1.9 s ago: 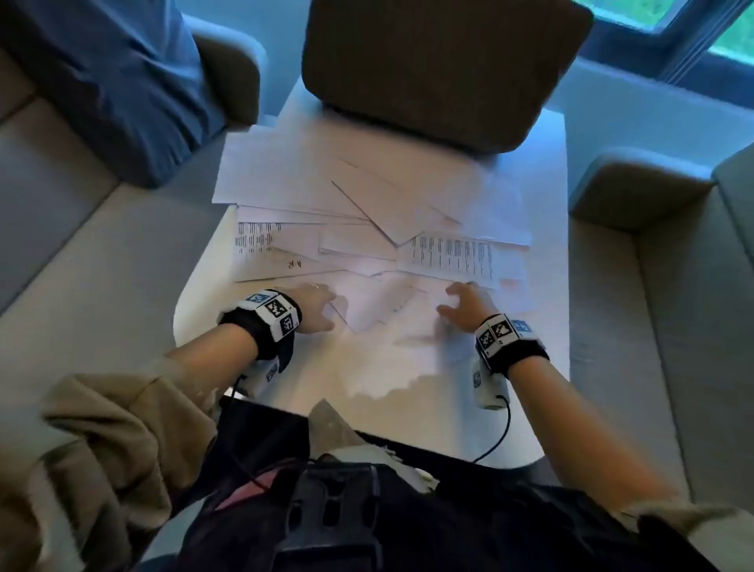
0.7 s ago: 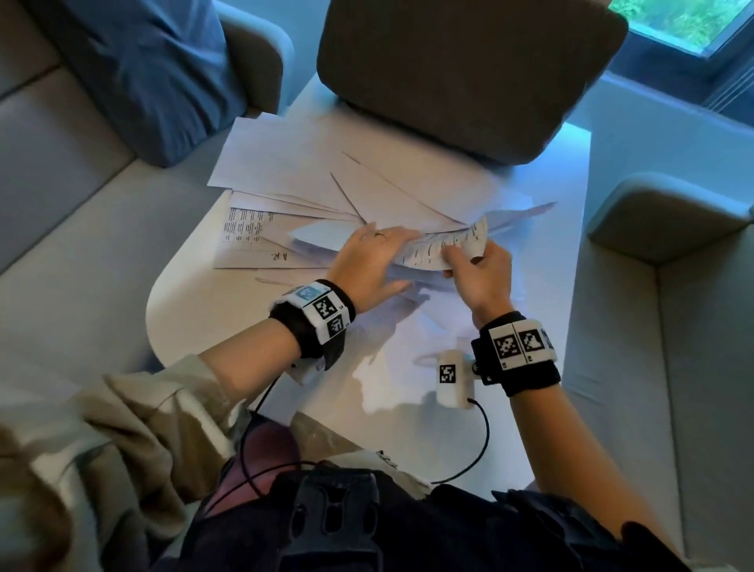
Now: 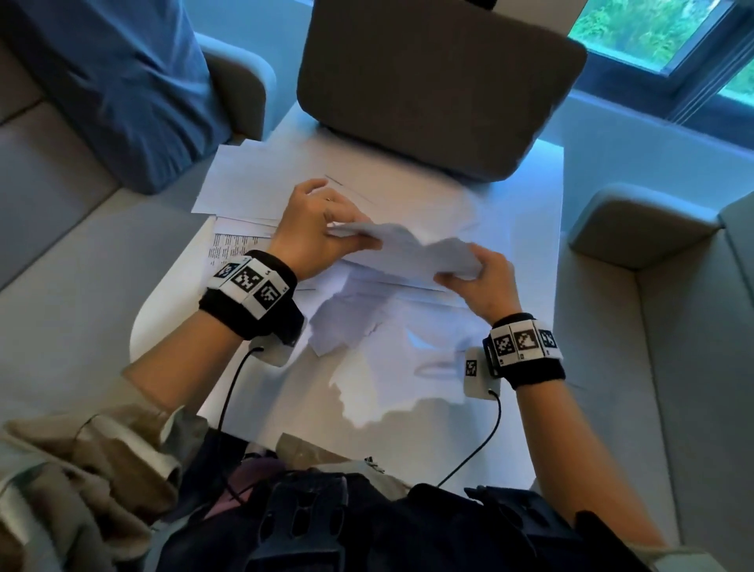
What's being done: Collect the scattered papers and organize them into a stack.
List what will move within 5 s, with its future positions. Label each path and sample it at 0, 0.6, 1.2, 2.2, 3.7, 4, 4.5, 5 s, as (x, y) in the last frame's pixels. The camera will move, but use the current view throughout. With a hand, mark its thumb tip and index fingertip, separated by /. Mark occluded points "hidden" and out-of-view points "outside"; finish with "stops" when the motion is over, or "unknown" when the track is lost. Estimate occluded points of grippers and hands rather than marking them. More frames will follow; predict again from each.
printed sheet with table: (398, 250) (355, 186) (346, 229) (278, 172) (239, 100) hidden hidden hidden
blank white sheet: hidden (421, 161) (448, 215) (437, 165) (242, 199) (248, 187) hidden hidden
blank white sheet: hidden hidden hidden hidden (357, 223) (400, 165) (361, 163) (364, 144)
left hand: (381, 236)/(371, 228) (420, 263)/(369, 175) (317, 191)/(315, 178) (260, 127)/(245, 43) (221, 148)/(226, 118) (222, 122)/(222, 51) (293, 73)/(309, 91) (319, 119)/(323, 84)
right hand: (434, 276)/(449, 254) (403, 252)/(393, 243) (412, 235)/(448, 209) (517, 165)/(504, 177) (373, 233)/(375, 247) (446, 173)/(445, 172) (468, 99)/(458, 82) (435, 116)/(503, 105)

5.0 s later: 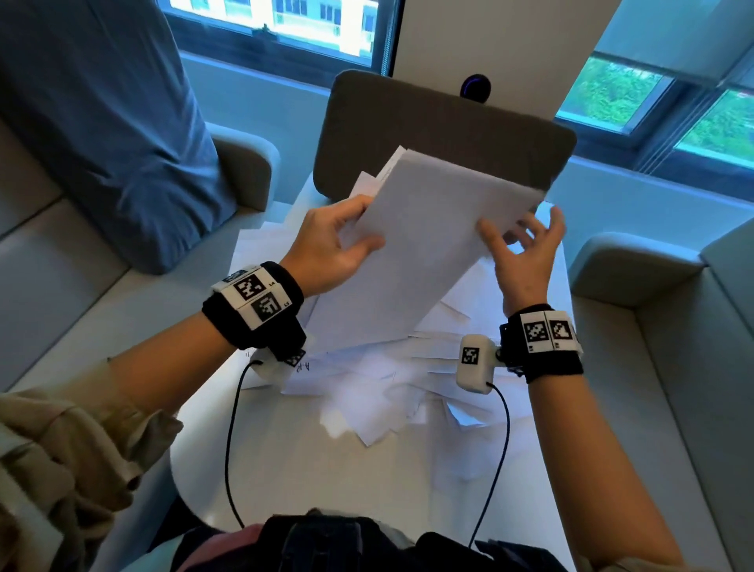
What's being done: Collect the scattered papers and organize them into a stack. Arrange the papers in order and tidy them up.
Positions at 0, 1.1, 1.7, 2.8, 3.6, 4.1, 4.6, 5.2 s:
blank white sheet: (418, 250) (473, 284) (480, 280) (552, 240) (428, 274) (426, 308) (448, 297) (374, 452)
blank white sheet: hidden (367, 345) (372, 338) (389, 252) hidden hidden hidden hidden
left hand: (383, 237)/(386, 206) (343, 356)/(323, 334) (345, 327)/(347, 331) (342, 172)/(348, 172) (415, 203)/(411, 201) (410, 273)/(380, 275) (385, 253)/(378, 246) (301, 404)/(320, 379)
right hand: (482, 222)/(536, 206) (497, 294)/(498, 297) (507, 296)/(508, 299) (602, 268)/(604, 262) (477, 268)/(480, 267) (473, 292)/(490, 271) (517, 337)/(527, 325) (470, 473)/(472, 443)

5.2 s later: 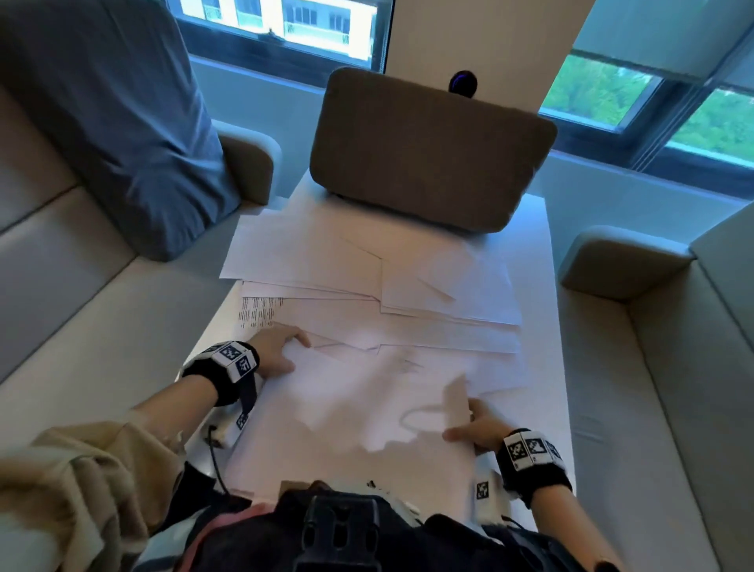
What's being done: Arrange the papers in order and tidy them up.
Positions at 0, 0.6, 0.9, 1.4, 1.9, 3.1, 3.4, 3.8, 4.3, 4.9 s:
blank white sheet: (359, 419) (367, 444) (367, 444) (367, 444) (367, 444) (367, 444) (367, 444) hidden hidden hidden
blank white sheet: hidden hidden hidden (458, 361) (459, 355) (434, 258) (422, 286) (333, 231) (257, 233) (324, 281)
blank white sheet: hidden hidden hidden hidden hidden (477, 388) (422, 415) (407, 410) (365, 429) (339, 446)
left hand: (289, 367)/(308, 346) (305, 420)/(311, 382) (304, 419)/(310, 386) (305, 422)/(310, 390) (306, 421)/(310, 389) (411, 265)/(327, 191) (343, 262)/(321, 236) (277, 196)/(270, 193) (203, 189)/(200, 192) (233, 238)/(233, 258)
right hand: (446, 435)/(450, 410) (466, 377)/(475, 371) (472, 367)/(479, 374) (470, 351)/(474, 363) (479, 349)/(484, 361) (511, 296)/(517, 283) (506, 314)/(514, 296) (433, 369)/(443, 360) (444, 389)/(443, 389) (445, 343)/(435, 339)

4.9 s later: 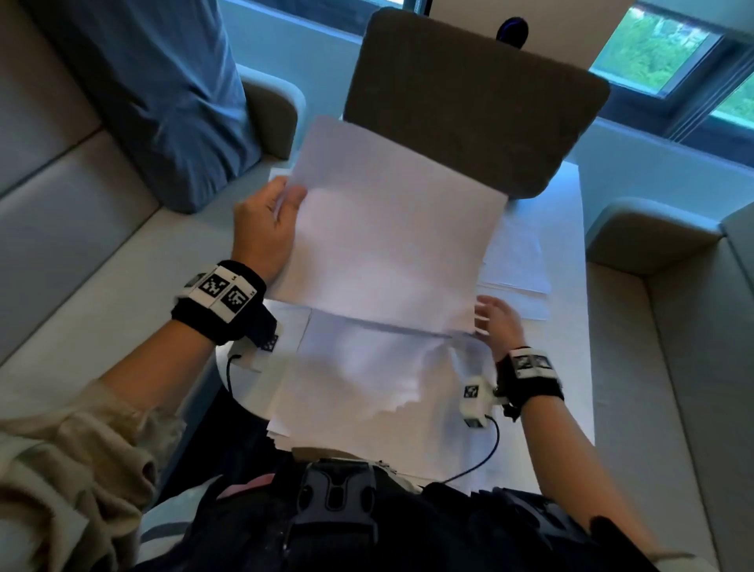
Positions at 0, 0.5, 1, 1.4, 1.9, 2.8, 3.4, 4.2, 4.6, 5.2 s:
blank white sheet: (386, 233) (390, 379) (372, 398) (372, 398) (372, 398) (372, 398) (372, 398) (372, 398) (372, 398) hidden
printed sheet with handwritten mark: (314, 277) (314, 277) (314, 277) (311, 277) (325, 271) (357, 275) (397, 280) (366, 358) (366, 376) (379, 398)
left hand: (298, 186)/(295, 206) (310, 347)/(300, 343) (284, 310)/(262, 291) (296, 295)/(289, 302) (303, 257)/(308, 285) (293, 256)/(309, 287) (323, 282)/(321, 295) (286, 259)/(304, 287) (300, 334)/(311, 311) (297, 368)/(291, 365)
right hand: (484, 304)/(473, 300) (475, 392)/(475, 381) (434, 407)/(456, 364) (435, 407)/(458, 365) (441, 376)/(454, 355) (439, 269)/(414, 249) (490, 306)/(481, 320) (465, 407)/(464, 414) (487, 380)/(494, 393) (471, 409)/(489, 398)

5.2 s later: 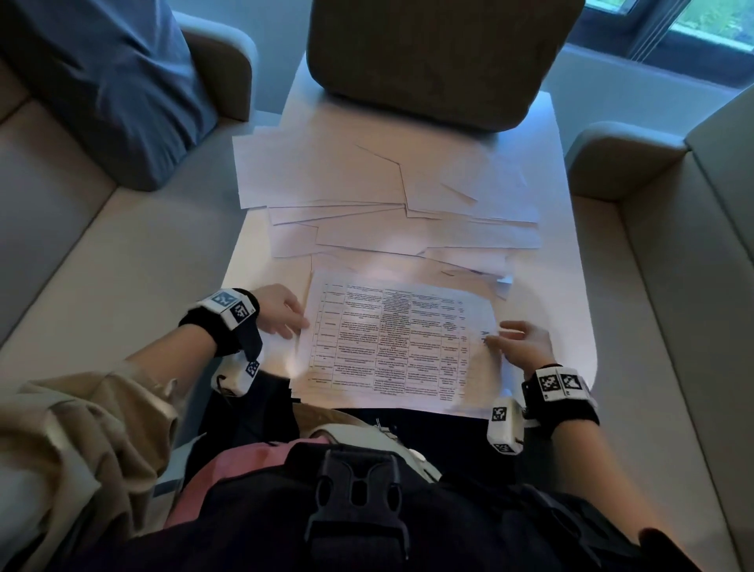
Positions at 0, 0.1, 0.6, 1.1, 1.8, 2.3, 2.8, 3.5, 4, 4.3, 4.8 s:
printed sheet marked HR: hidden hidden hidden (468, 260) (468, 256) (461, 206) (501, 169) (472, 118) (488, 141) (439, 231) (441, 249)
left hand: (311, 324)/(303, 323) (306, 315)/(295, 303) (328, 306)/(322, 282) (331, 307)/(321, 287) (332, 320)/(324, 288) (333, 319)/(323, 288) (389, 281)/(339, 229) (421, 204)/(398, 210) (418, 233)/(364, 221) (384, 242)/(376, 215) (357, 241)/(361, 244)
right hand: (485, 337)/(499, 326) (482, 337)/(502, 323) (480, 291)/(494, 287) (492, 266)/(499, 280) (490, 246)/(496, 249) (506, 175)/(513, 177) (546, 66)/(540, 66) (565, 61)/(533, 59) (559, 86)/(547, 88) (523, 209)/(535, 200) (505, 274)/(517, 270)

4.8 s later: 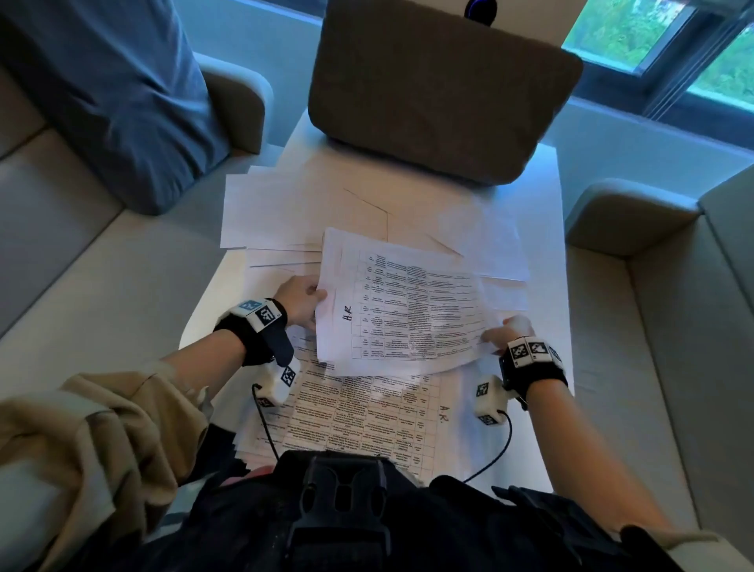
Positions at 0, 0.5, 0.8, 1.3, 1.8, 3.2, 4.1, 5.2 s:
printed sheet marked HR: (412, 307) (431, 308) (385, 378) (366, 415) (366, 415) hidden hidden hidden
blank white sheet: (328, 295) (303, 299) (321, 238) (328, 303) (339, 377) (334, 407) stops
blank white sheet: hidden hidden hidden hidden hidden (365, 320) (371, 314) (418, 254)
left hand: (323, 294)/(329, 296) (275, 290)/(287, 287) (231, 238)/(243, 230) (238, 282)/(249, 276) (252, 339)/(257, 308) (273, 393)/(262, 377) (276, 403)/(265, 359) (310, 336)/(285, 291)
right hand: (479, 339)/(495, 334) (503, 339)/(506, 323) (464, 398)/(467, 381) (485, 379)/(483, 377) (442, 391)/(458, 379) (392, 323)/(403, 337) (373, 328)/(381, 327) (468, 219)/(463, 213)

